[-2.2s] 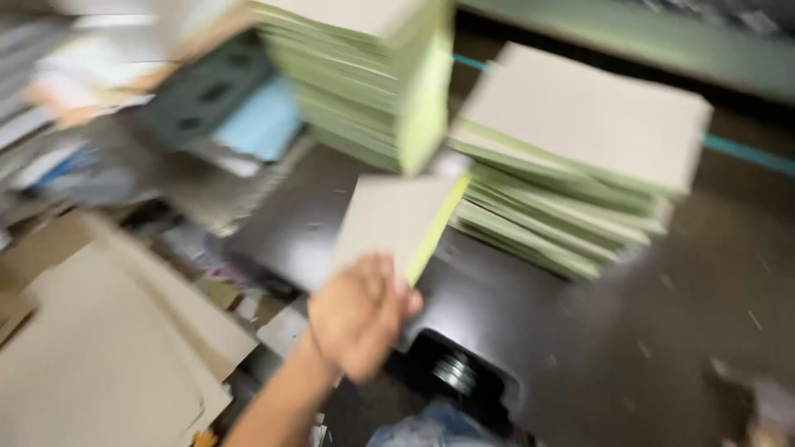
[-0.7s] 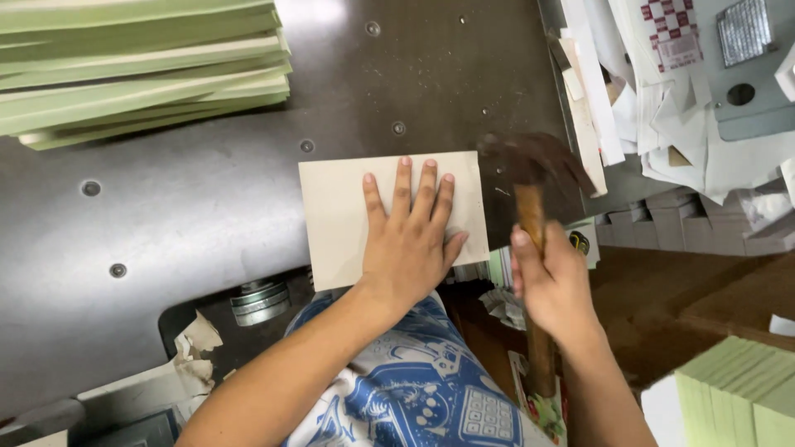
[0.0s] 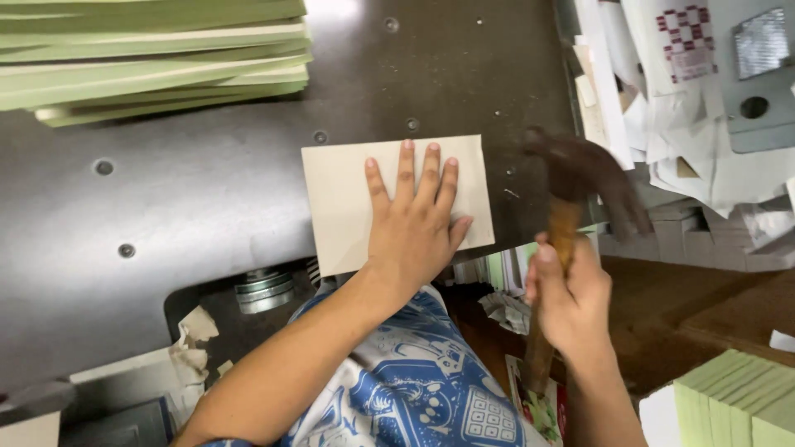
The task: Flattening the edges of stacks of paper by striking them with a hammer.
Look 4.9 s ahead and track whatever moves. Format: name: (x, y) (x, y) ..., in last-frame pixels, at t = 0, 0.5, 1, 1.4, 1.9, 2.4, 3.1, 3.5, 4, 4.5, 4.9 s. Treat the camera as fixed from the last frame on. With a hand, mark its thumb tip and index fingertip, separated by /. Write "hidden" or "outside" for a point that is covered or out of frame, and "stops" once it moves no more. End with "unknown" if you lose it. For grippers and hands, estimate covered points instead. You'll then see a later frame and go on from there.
claw hammer with wooden handle: (562, 236) (524, 245) (535, 251) (578, 280) (533, 275) (547, 292) (543, 187) (525, 172) (516, 145) (539, 209) (534, 219)
green paper pad with beige cover: (397, 202) (394, 202) (392, 197) (399, 182) (389, 182) (391, 183) (297, 253) hidden outside outside hidden
left hand: (469, 220)/(452, 160) (465, 216)/(447, 155) (463, 214)/(445, 154) (466, 204)/(447, 142) (462, 200)/(444, 137) (461, 200)/(442, 138) (210, 361)/(235, 303) unknown
right hand: (538, 244)/(536, 251) (514, 250)/(515, 260) (514, 253)/(514, 266) (543, 282)/(540, 277) (523, 281)/(524, 288) (522, 292)/(523, 296) (523, 201)/(516, 190) (507, 195)/(502, 182) (496, 182)/(493, 165) (516, 212)/(511, 187) (522, 205)/(515, 198)

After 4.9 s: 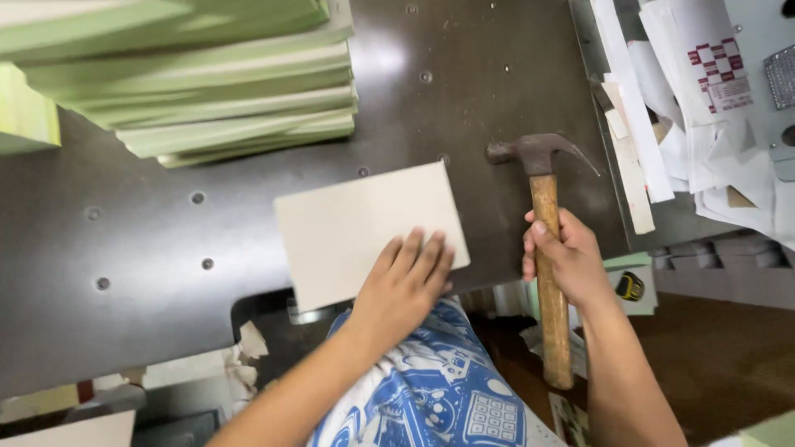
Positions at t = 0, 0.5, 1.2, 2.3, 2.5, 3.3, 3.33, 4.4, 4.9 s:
claw hammer with wooden handle: (548, 242) (541, 246) (541, 244) (568, 281) (556, 269) (548, 296) (541, 298) (564, 259) (559, 233)
green paper pad with beige cover: (371, 235) (411, 214) (414, 210) (421, 206) (419, 205) (406, 204) (406, 205) (375, 299) hidden
left hand: (447, 288)/(443, 253) (464, 262)/(480, 234) (470, 264)/(479, 226) (470, 262)/(479, 226) (470, 260)/(478, 222) (467, 251)/(470, 210) (467, 252)/(469, 211) (384, 347)/(401, 311) unknown
right hand: (535, 228)/(530, 223) (534, 233)/(538, 234) (527, 230)/(535, 245) (543, 274)/(545, 275) (538, 264)/(542, 279) (529, 301)/(535, 306) (526, 300)/(534, 305) (549, 242)/(544, 253) (545, 236)/(538, 238)

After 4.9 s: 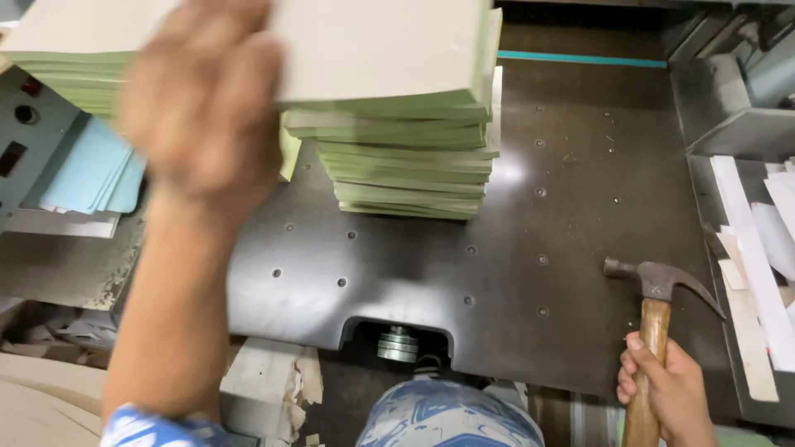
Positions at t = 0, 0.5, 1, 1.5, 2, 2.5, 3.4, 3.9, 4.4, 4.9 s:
claw hammer with wooden handle: (651, 341) (640, 329) (640, 372) (643, 366) (609, 368) (625, 361) (620, 388) (604, 383) (622, 417) (640, 369)
green paper pad with beige cover: (366, 47) (374, 75) (374, 75) hidden hidden hidden hidden hidden hidden hidden
green paper pad with beige cover: (81, 27) (87, 25) (313, 201) (467, 321) (497, 307) (496, 305) (498, 305) (496, 307) (493, 297) (475, 323)
left hand: (263, 69)/(277, 46) (178, 44)/(119, 7) unknown
right hand: (634, 340)/(627, 342) (622, 339)/(616, 341) (622, 341)/(620, 343) (628, 336)/(623, 338) (603, 350)/(613, 361) (601, 349)/(607, 366) (606, 383)/(609, 396) (597, 376)/(604, 392) (608, 416)/(610, 432) (623, 371)/(618, 376)

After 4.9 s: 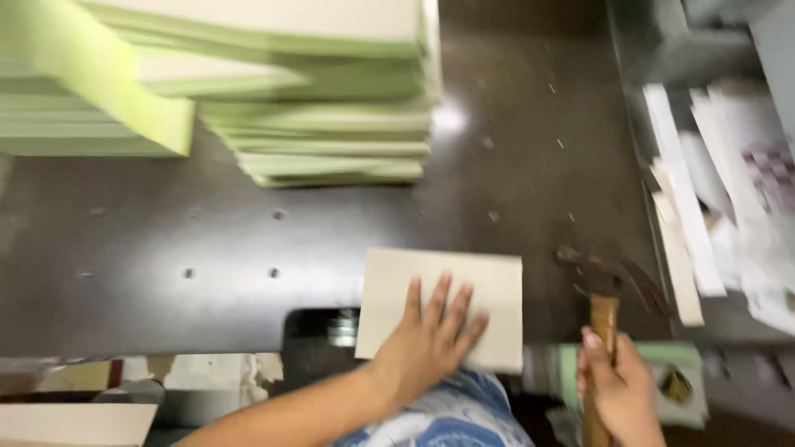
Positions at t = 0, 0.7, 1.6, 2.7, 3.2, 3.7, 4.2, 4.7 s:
claw hammer with wooden handle: (602, 335) (577, 278) (578, 317) (573, 319) (587, 323) (577, 356) (583, 351) (593, 384)
green paper pad with beige cover: (441, 310) (218, 27) (274, 44) stops
green paper pad with beige cover: hidden outside (2, 186) (456, 278) (458, 279) (459, 276) (456, 277) (453, 266)
left hand: (449, 350)/(477, 308) (254, 109)/(227, 35) (45, 296)/(20, 303) (517, 338)/(520, 289) (516, 335)/(517, 290) (514, 331)/(511, 293) (513, 330)/(510, 290) (511, 317)/(505, 283)
right hand: (588, 340)/(582, 344) (568, 302)/(561, 299) (566, 297)/(557, 294) (558, 308)/(563, 322) (569, 316)/(575, 335) (564, 349)/(567, 359) (563, 348)/(570, 367) (578, 381)/(581, 384)

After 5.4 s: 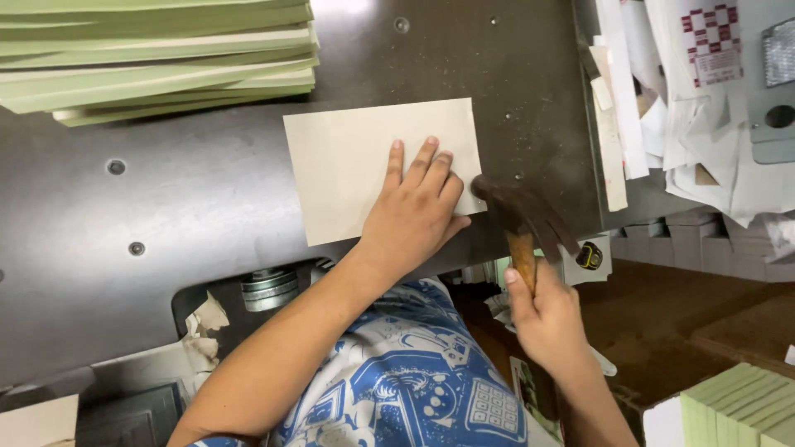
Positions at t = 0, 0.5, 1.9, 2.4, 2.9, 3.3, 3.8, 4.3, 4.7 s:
claw hammer with wooden handle: (525, 267) (538, 209) hidden hidden hidden (554, 251) (552, 231) (531, 233) (543, 258)
green paper pad with beige cover: (385, 169) (287, 321) hidden hidden hidden hidden hidden hidden hidden
green paper pad with beige cover: hidden hidden hidden (122, 290) (284, 249) (407, 218) (400, 207) (394, 206) (395, 196)
left hand: (466, 228)/(456, 183) (269, 363)/(278, 325) unknown
right hand: (517, 275)/(526, 281) (525, 212)/(518, 210) unknown

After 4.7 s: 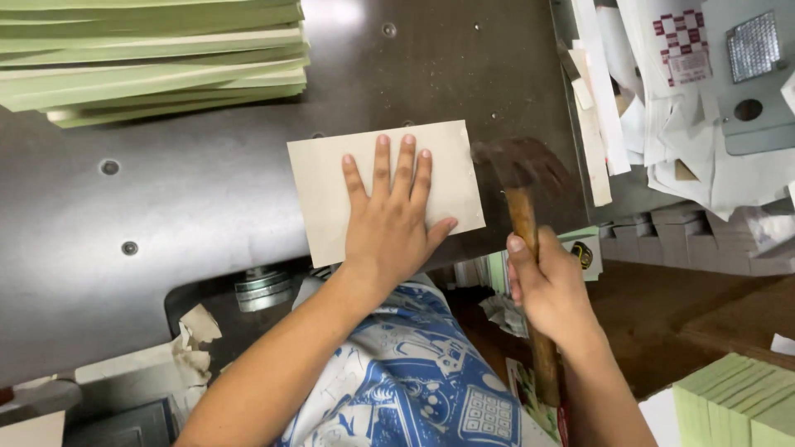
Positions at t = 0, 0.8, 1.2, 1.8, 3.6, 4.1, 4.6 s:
claw hammer with wooden handle: (527, 242) (548, 260) (522, 262) (542, 249) hidden hidden hidden
green paper pad with beige cover: (386, 190) (388, 187) (379, 191) (383, 246) hidden hidden hidden
green paper pad with beige cover: hidden hidden hidden hidden hidden (53, 313) (327, 237)
left hand: (454, 225)/(423, 155) (450, 220)/(419, 150) (446, 222)/(416, 153) (379, 302)/(401, 263) outside unknown
right hand: (508, 247)/(515, 268) (532, 269)/(526, 272) (503, 268)/(503, 279) (528, 259)/(523, 268) unknown

